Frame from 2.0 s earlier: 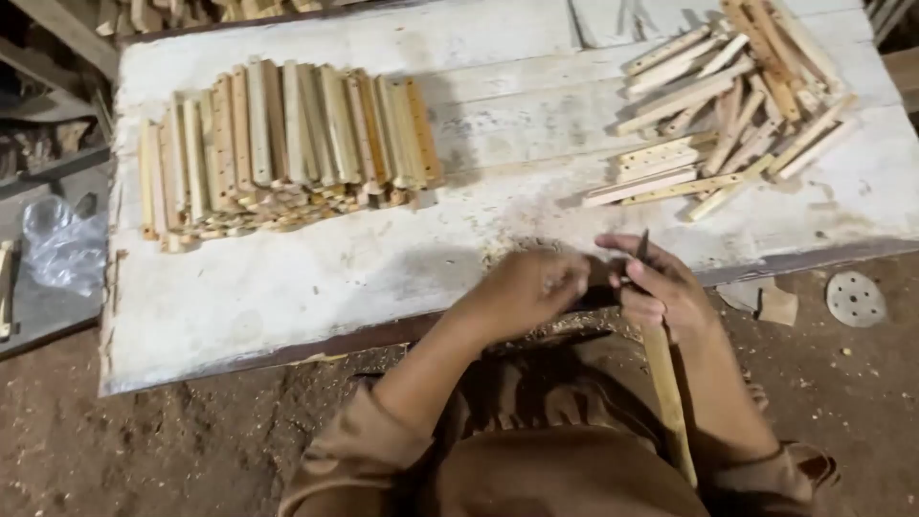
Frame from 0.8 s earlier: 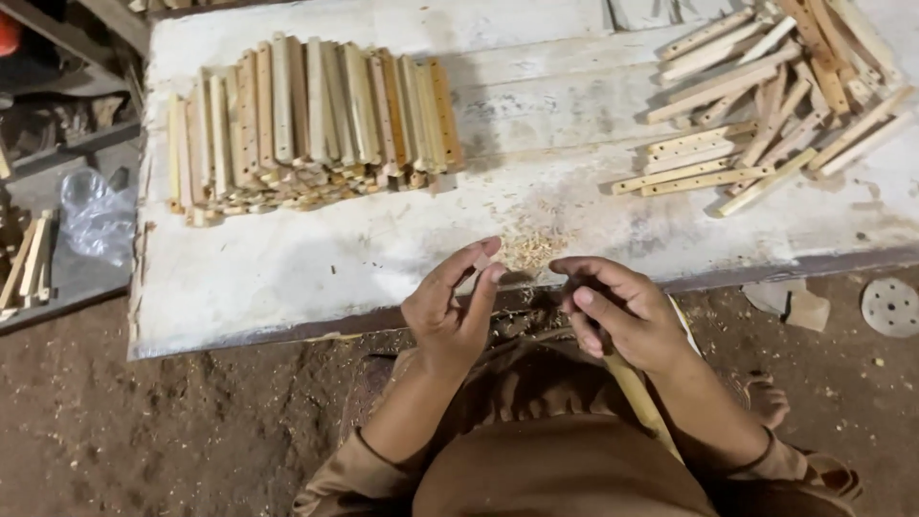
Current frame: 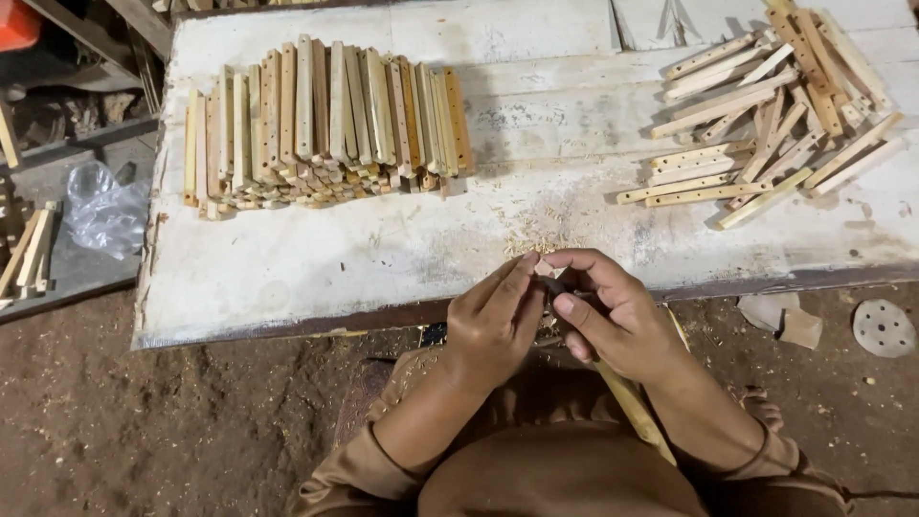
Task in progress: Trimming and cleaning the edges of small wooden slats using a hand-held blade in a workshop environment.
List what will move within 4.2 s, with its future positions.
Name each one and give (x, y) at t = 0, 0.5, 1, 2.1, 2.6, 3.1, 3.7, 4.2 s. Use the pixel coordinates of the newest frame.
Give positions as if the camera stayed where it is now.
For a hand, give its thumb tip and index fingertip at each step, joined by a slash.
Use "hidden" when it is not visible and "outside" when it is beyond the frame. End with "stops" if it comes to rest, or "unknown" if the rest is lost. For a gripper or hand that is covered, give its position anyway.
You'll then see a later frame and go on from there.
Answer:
long wooden-handled carving knife: (612, 376) (616, 363) (607, 348) (602, 345) (609, 344) (594, 354) (632, 338) (606, 352)
pale pink wooden slat: (538, 276) (542, 261) (542, 252) (522, 265) (519, 259) (524, 268) (530, 273) (536, 265)
left hand: (536, 283)/(538, 261) (547, 273)/(546, 248) (539, 261)/(540, 233) (533, 261)/(522, 258) (516, 254)/(531, 261) (528, 268)/(518, 265) (532, 261)/(543, 268) (538, 263)/(533, 263)
right hand: (566, 300)/(548, 266) (570, 281)/(553, 251) (565, 275)/(550, 245) (556, 275)/(537, 254) (572, 271)/(544, 239) (549, 288)/(528, 257) (606, 250)/(587, 219) (561, 284)/(541, 251)

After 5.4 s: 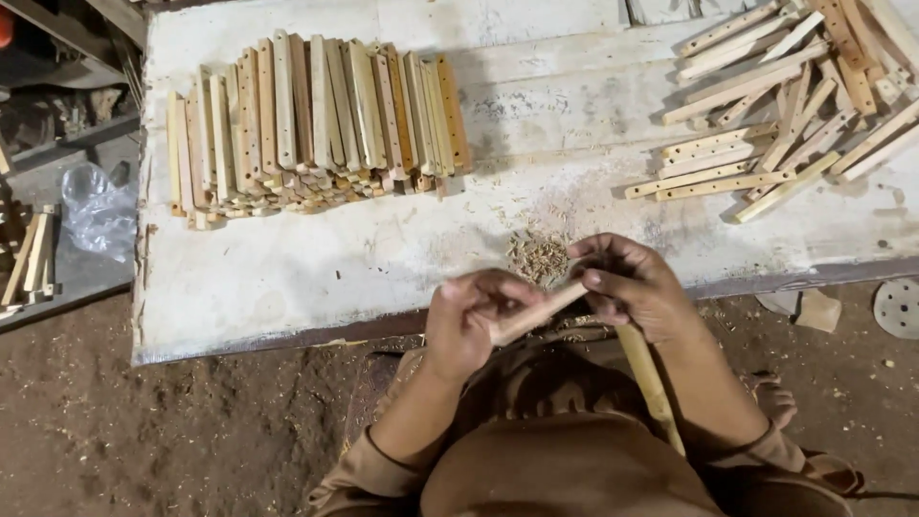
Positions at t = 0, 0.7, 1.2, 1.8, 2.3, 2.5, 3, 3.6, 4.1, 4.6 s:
long wooden-handled carving knife: (636, 352) (619, 368) (637, 351) (610, 372) (619, 360) (631, 358) (609, 371) (618, 365) (610, 370) (593, 331)
pale pink wooden slat: (538, 312) (551, 267) (550, 283) (537, 278) (540, 290) (532, 273) (533, 279) (534, 273) (533, 279) (514, 261)
left hand: (459, 282)/(523, 294) (548, 273)/(544, 256) (560, 292)/(550, 278) (547, 279)/(531, 275) (544, 291)/(538, 292) (521, 268)/(546, 276) (538, 283)/(530, 279) (525, 273)/(541, 287) (526, 275)/(541, 286) (503, 279)/(505, 259)
right hand: (587, 274)/(574, 252) (579, 293)/(560, 260) (601, 257)/(585, 231) (563, 299)/(543, 264) (580, 272)/(557, 245) (597, 271)/(571, 235) (564, 300)/(541, 267) (579, 287)/(551, 245) (563, 299)/(539, 268) (523, 262)/(522, 218)

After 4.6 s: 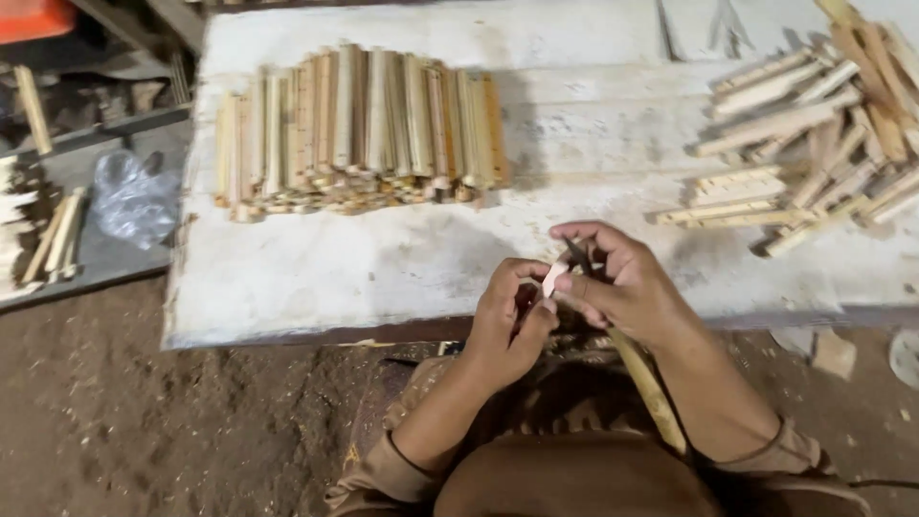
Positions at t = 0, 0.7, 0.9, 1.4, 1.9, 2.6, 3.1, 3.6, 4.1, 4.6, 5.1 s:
long wooden-handled carving knife: (629, 353) (457, 164) (516, 194) (792, 368) (783, 382) (664, 386) (663, 388) (670, 391) (651, 397) (664, 384) (638, 393)
pale pink wooden slat: (554, 279) (359, 98) (362, 112) stops
yellow-tan wooden slat with holes: (732, 177) (732, 177) (732, 177) (754, 172) (754, 161) (595, 280) (596, 289) (582, 288) (585, 297) (580, 292) (571, 292)
left hand: (544, 295)/(546, 276) (369, 149)/(359, 148) (393, 148)/(358, 136) (734, 186)/(729, 188) (719, 193)/(711, 179) (594, 283)/(596, 260) (591, 291)/(599, 270) (581, 284)/(588, 292) (592, 295)/(585, 307) (571, 288)/(598, 304) (567, 287)/(575, 307)
right hand: (564, 280)/(564, 237) (361, 62)/outside (409, 75)/(414, 42) (785, 258)/(779, 215) (818, 266)/(781, 241) (630, 303)/(614, 261) (626, 300)/(608, 268) (641, 304)/(614, 258) (607, 318)/(589, 286) (636, 294)/(614, 255) (593, 317)/(573, 282)

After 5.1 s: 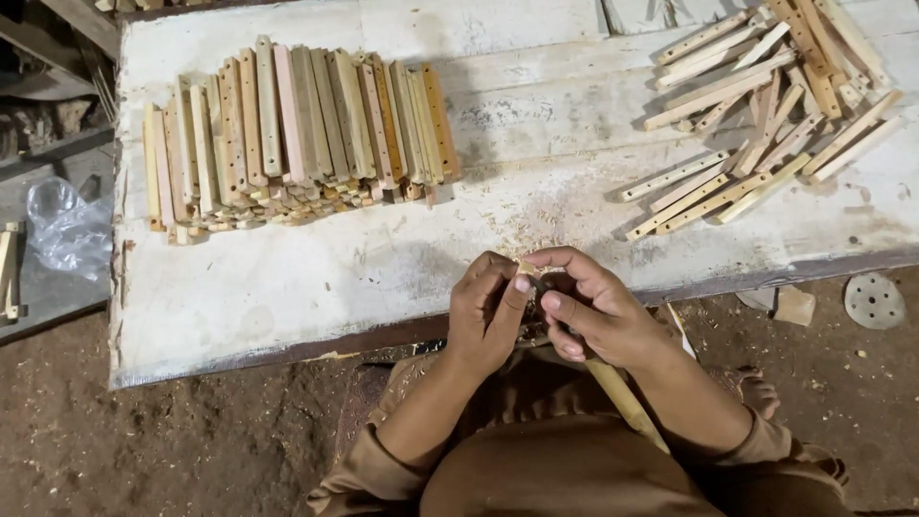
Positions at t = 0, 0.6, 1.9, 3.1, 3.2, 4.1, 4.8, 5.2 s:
long wooden-handled carving knife: (600, 369) (610, 360) (606, 370) (606, 372) (612, 361) (604, 369) (630, 354) (625, 362)
yellow-tan wooden slat with holes: (523, 276) (523, 277) (520, 294) (526, 296) (523, 317) (519, 331) (532, 339) (567, 378)
left hand: (519, 272)/(531, 290) (520, 272)/(532, 281) (481, 249)/(489, 228) (533, 286)/(524, 277) (537, 301)/(534, 297) (543, 281)/(536, 275) (494, 299)/(525, 289) (565, 329)/(563, 305)
right hand: (550, 298)/(528, 265) (569, 284)/(542, 246) (548, 316)/(538, 293) (559, 301)/(543, 278) (568, 278)/(548, 253) (558, 301)/(542, 276) (574, 285)/(567, 261) (569, 285)/(556, 260)

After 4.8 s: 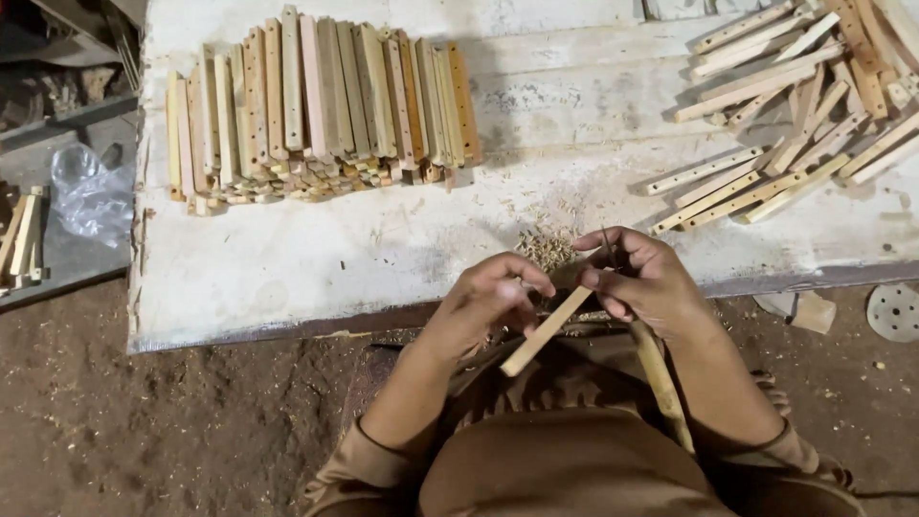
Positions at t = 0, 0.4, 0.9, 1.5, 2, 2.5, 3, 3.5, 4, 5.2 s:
long wooden-handled carving knife: (646, 349) (642, 357) (622, 370) (635, 369) (617, 376) (619, 365) (621, 362) (607, 377) (627, 358) (632, 345)
yellow-tan wooden slat with holes: (547, 329) (581, 370) (540, 275) (543, 277) (546, 282) (543, 274) (524, 278) (530, 290) (529, 293) (546, 315)
left hand: (513, 286)/(544, 278) (582, 320)/(581, 296) (545, 275)/(546, 254) (543, 285)/(552, 262) (549, 288)/(536, 281) (550, 279)/(538, 281) (520, 273)/(539, 277) (536, 291)/(524, 289) (518, 276)/(549, 310) (563, 319)/(552, 308)
right hand: (592, 277)/(587, 252) (589, 275)/(577, 250) (582, 297)/(563, 260) (608, 285)/(582, 246) (573, 307)/(552, 273) (578, 289)/(555, 261) (588, 289)/(559, 252) (559, 314)/(538, 279) (594, 278)/(577, 243) (591, 250)/(570, 221)

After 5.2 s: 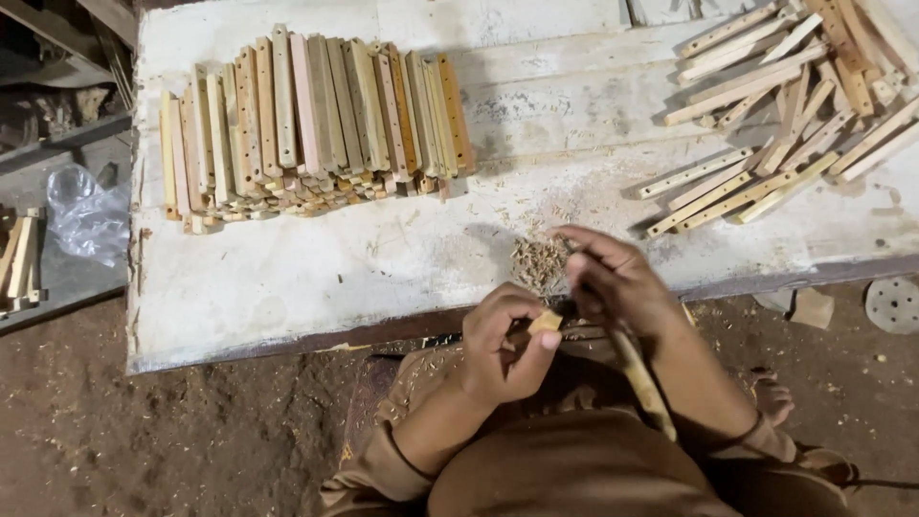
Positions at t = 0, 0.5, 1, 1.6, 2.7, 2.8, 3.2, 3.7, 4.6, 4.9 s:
long wooden-handled carving knife: (629, 353) (610, 368) (586, 337) (445, 161) (740, 344) (750, 343) (711, 331) (600, 344) (624, 339) (601, 354)
yellow-tan wooden slat with holes: (543, 325) (527, 305) (502, 284) (338, 105) stops
pale greyish wooden slat with holes: (695, 171) (695, 171) (695, 171) (695, 171) (708, 171) (706, 168) (633, 169) (518, 248) (529, 254) (528, 265)
left hand: (560, 329)/(548, 318) (519, 304)/(535, 315) (501, 295)/(489, 267) (364, 176)/(342, 176) (717, 172)/(704, 172) (714, 168)/(704, 174) (631, 187)/(633, 160) (526, 266)/(518, 246) (521, 267)/(541, 249) (529, 270)/(525, 270)
right hand: (586, 259)/(564, 231) (565, 295)/(538, 263) (516, 271)/(508, 232) (336, 48)/(334, 14) (739, 246)/(720, 201) (766, 243)/(738, 199) (725, 225)/(690, 196) (556, 278)/(533, 241) (591, 255)/(565, 220) (557, 285)/(533, 252)

